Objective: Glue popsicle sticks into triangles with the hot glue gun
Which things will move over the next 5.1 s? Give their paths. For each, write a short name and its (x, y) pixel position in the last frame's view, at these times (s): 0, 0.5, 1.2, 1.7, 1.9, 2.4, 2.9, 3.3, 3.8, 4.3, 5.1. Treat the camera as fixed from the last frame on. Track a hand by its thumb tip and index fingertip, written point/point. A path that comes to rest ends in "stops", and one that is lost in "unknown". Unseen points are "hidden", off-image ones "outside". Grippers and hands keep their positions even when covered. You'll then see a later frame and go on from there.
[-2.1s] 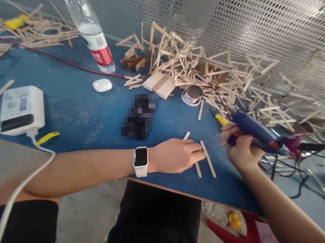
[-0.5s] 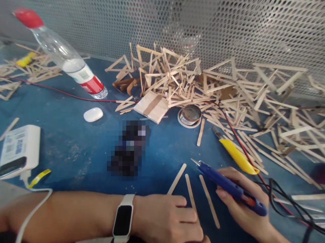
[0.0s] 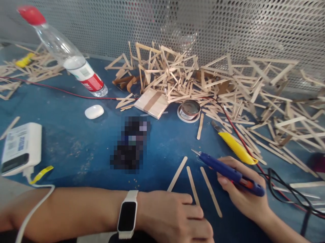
left hand: (206, 240)/(205, 234) (208, 242)/(205, 238) (132, 145)/(138, 115) (131, 134)/(136, 120) (128, 125)/(132, 121) (128, 124)/(131, 120) (128, 123)/(133, 117) (126, 121)/(130, 119) (126, 121)/(131, 119) (130, 129)/(135, 118) (188, 201)/(187, 194)

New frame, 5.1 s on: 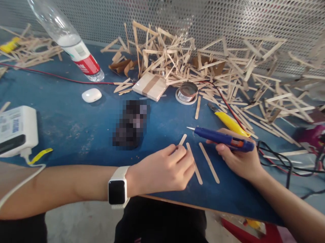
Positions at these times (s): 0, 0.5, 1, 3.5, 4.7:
blue hot glue gun: (223, 139) (217, 140) (214, 140) (217, 140) (217, 139)
left hand: (187, 168)/(186, 164) (179, 158)/(180, 154) (178, 161)/(180, 155) (178, 157)/(179, 154) (178, 158)/(179, 154)
right hand: (212, 142)/(209, 144) (208, 143)/(207, 145) (203, 141)/(208, 145) (206, 143)/(214, 149) (206, 142)/(211, 148)

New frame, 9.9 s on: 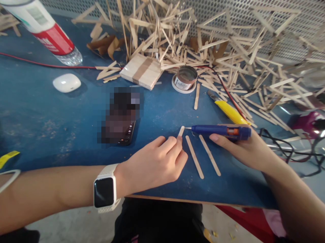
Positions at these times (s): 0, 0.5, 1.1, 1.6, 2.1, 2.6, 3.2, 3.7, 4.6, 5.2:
blue hot glue gun: (220, 132) (220, 133) (220, 134) (220, 137) (220, 138) (228, 120) (225, 117) (227, 118) (226, 118) (225, 121)

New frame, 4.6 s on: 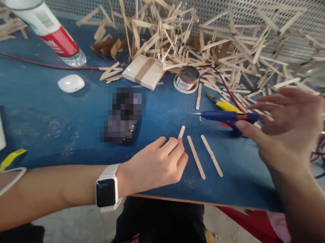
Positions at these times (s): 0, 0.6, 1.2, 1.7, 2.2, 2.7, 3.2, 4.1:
blue hot glue gun: (229, 118) (227, 121) (228, 130) (202, 137) (199, 143) (231, 115) stops
wooden popsicle stick: (179, 139) (176, 138) (171, 133) (171, 133) (171, 133) (172, 134) (172, 137) (173, 139)
wooden popsicle stick: (197, 157) (197, 157) (197, 157) (197, 157) (197, 157) (197, 157) (197, 157) (195, 137)
left hand: (178, 154)/(179, 150) (181, 153)/(174, 149) (162, 143)/(162, 149) (162, 143)/(163, 149) (164, 143)/(163, 150) (167, 143)/(163, 150) (167, 144)/(165, 152) (169, 148)/(172, 142)

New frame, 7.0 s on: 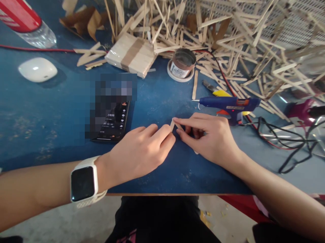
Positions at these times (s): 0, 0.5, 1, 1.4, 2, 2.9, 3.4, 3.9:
wooden popsicle stick: (170, 132) (169, 132) (169, 133) (169, 134) (170, 140) (171, 144) (171, 145) (171, 148)
wooden popsicle stick: (186, 136) (186, 136) (186, 136) (185, 137) (190, 143) (191, 153) stops
left hand: (165, 141)/(170, 135) (163, 141)/(169, 135) (165, 140)/(169, 136) (168, 139)/(167, 134) (176, 135)/(178, 125) (185, 138)/(184, 135) (185, 138)/(184, 137) (186, 142)/(185, 140)
right hand: (180, 128)/(172, 122) (181, 125)/(172, 121) (180, 125)/(171, 123) (180, 129)/(175, 117) (182, 136)/(187, 113) (184, 144)/(185, 132) (185, 138)/(186, 133) (183, 138)/(186, 135)

